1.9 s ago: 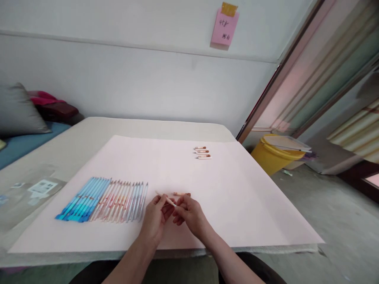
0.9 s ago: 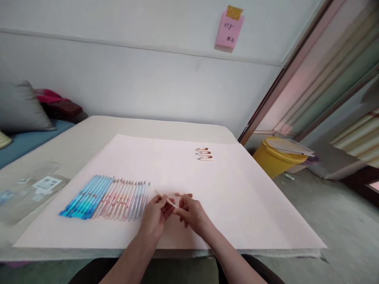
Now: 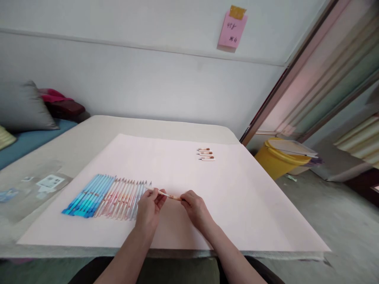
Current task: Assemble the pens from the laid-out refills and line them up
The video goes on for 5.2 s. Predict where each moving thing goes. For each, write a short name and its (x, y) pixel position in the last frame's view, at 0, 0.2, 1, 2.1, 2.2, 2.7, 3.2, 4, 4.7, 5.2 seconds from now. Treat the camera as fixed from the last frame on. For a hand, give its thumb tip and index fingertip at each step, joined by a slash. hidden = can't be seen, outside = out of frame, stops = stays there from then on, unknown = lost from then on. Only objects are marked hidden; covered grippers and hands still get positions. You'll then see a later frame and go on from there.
peach pen barrel with brown end: (178, 198) (178, 200) (176, 204) (173, 206) (172, 207) (172, 212) stops
left hand: (159, 188)/(158, 192) (163, 188)/(162, 192) (167, 190)/(169, 191) (166, 190)/(165, 187) (165, 189)/(164, 189) (165, 189)/(165, 185) (165, 189)/(165, 185) (165, 189)/(165, 183) (166, 190)/(162, 182) (165, 189)/(160, 182)
right hand: (184, 201)/(179, 202) (182, 202)/(178, 204) (176, 207)/(176, 208) (175, 209)/(176, 214) (174, 209)/(175, 214) (173, 212)/(172, 219) stops

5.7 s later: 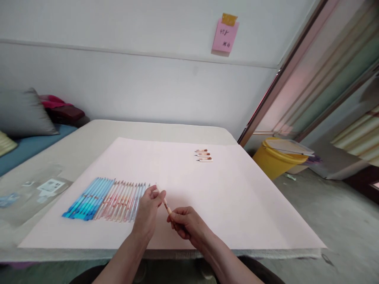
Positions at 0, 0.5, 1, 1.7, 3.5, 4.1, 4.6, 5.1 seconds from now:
pale pink pen front section with refill: (160, 192) (160, 191) (160, 196) (156, 192) (158, 196) (150, 192) stops
peach pen barrel with brown end: (169, 211) (170, 211) (169, 214) (167, 210) (159, 213) (146, 213) stops
left hand: (164, 191)/(158, 185) (162, 191)/(157, 185) (161, 190)/(156, 185) (157, 188)/(156, 186) (200, 244)/(205, 239) (196, 239)/(198, 239) (191, 235)/(195, 234) (188, 230)/(195, 229)
right hand: (171, 214)/(169, 221) (171, 214)/(169, 221) (174, 207)/(170, 219) (171, 222)/(170, 213) (159, 218)/(160, 211) (154, 214)/(151, 209) (162, 216)/(156, 210) (190, 184)/(187, 185)

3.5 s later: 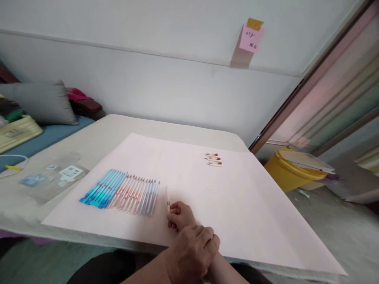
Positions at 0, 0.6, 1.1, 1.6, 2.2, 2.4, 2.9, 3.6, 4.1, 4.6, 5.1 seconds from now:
pale pink pen front section with refill: (168, 193) (160, 189) (160, 189) (160, 189) (160, 189) (160, 189) (160, 189) (160, 189) (160, 189) (160, 189) hidden
peach pen barrel with brown end: (169, 211) (156, 208) stops
pale pink pen front section: (216, 166) (216, 166) (216, 166) (216, 166) (211, 170) (209, 171) (189, 199) (191, 201) (182, 203) (177, 197) (169, 189)
thin white pen refill with dark tip: (213, 164) (213, 164) (213, 164) (213, 164) (212, 165) (209, 168) (189, 196) (192, 197) (193, 198) (189, 202) (184, 202)
peach pen barrel with brown end: (216, 163) (216, 163) (216, 163) (216, 163) hidden hidden hidden (194, 198) stops
left hand: (213, 247)/(218, 243) (208, 241)/(209, 241) (202, 237)/(206, 237) (198, 232)/(205, 231) (198, 228)/(200, 226) (197, 227)/(201, 226) (185, 222)/(189, 223) (191, 209)/(189, 210) (189, 203)/(187, 205) (177, 194)/(177, 195) (169, 188)/(169, 188)
right hand: (169, 216)/(170, 209) (163, 211)/(161, 206) (171, 214)/(166, 207) (200, 186)/(197, 186) (216, 165)/(216, 165) (214, 170)/(213, 171) (195, 203)/(194, 200) (202, 209)/(197, 206) (191, 208)/(192, 212) (201, 209)/(197, 208) (197, 211)/(196, 214)

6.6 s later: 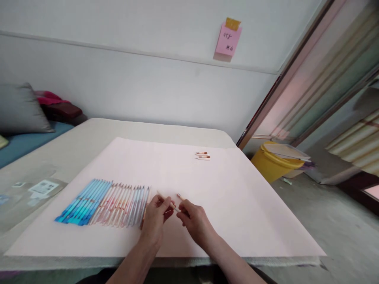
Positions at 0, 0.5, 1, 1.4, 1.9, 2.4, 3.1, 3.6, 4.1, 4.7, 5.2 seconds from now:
pale pink pen front section: (164, 198) (165, 199) (163, 200) (155, 195) (146, 187) (143, 186) stops
thin white pen refill with dark tip: (172, 206) (173, 207) (172, 207) (165, 200) (155, 191) (153, 190) stops
left hand: (171, 198)/(170, 203) (173, 200)/(172, 204) (170, 199)/(168, 203) (162, 193)/(158, 197) (152, 184)/(150, 188) (150, 185)/(148, 187) (150, 185)/(148, 188) (151, 185)/(149, 188) (150, 184)/(149, 188) (150, 184)/(147, 187) (149, 184)/(145, 188)
right hand: (180, 214)/(180, 215) (180, 213)/(180, 216) (181, 207)/(182, 210) (198, 180)/(197, 184) (196, 161)/(195, 163) (179, 192)/(176, 195) (174, 194)/(171, 196) (177, 196)/(173, 196) (177, 195)/(173, 196) (186, 195)/(186, 192) (175, 195)/(173, 199)

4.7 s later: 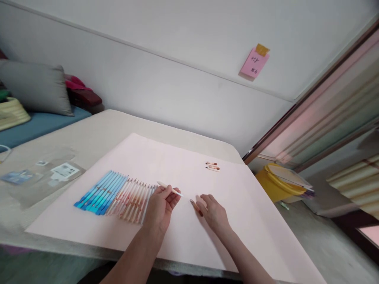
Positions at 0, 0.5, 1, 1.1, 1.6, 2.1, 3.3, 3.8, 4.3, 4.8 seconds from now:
right hand: (200, 202)/(199, 199) (188, 200)/(186, 204) (199, 193)/(197, 198) (202, 194)/(199, 198) (202, 194)/(199, 198) (195, 192)/(193, 195) (194, 202)/(192, 203) (199, 204)/(203, 204) (199, 205)/(196, 199) (197, 204)/(196, 202)

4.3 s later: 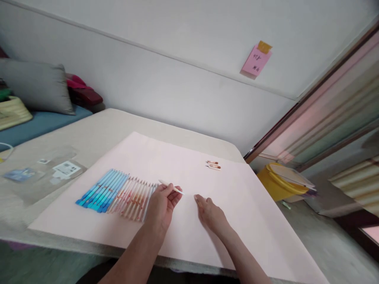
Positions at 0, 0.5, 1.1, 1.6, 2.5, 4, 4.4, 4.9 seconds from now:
pale pink pen front section: (166, 185) (167, 185) (168, 186) (172, 185) (179, 188) (179, 188) (178, 189) (175, 189)
peach pen barrel with brown end: hidden hidden (199, 198) (190, 206) (189, 204) (188, 205) stops
left hand: (174, 185)/(172, 188) (174, 185)/(172, 188) (175, 187)/(172, 189) (179, 186)/(177, 189) (188, 192)/(186, 192) (185, 190)/(182, 192) (184, 190)/(180, 188) (181, 190)/(176, 186)
right hand: (200, 203)/(197, 197) (199, 202)/(197, 201) (200, 198)/(197, 193) (194, 211)/(189, 206) (196, 208)/(190, 205) (194, 208)/(191, 215) stops

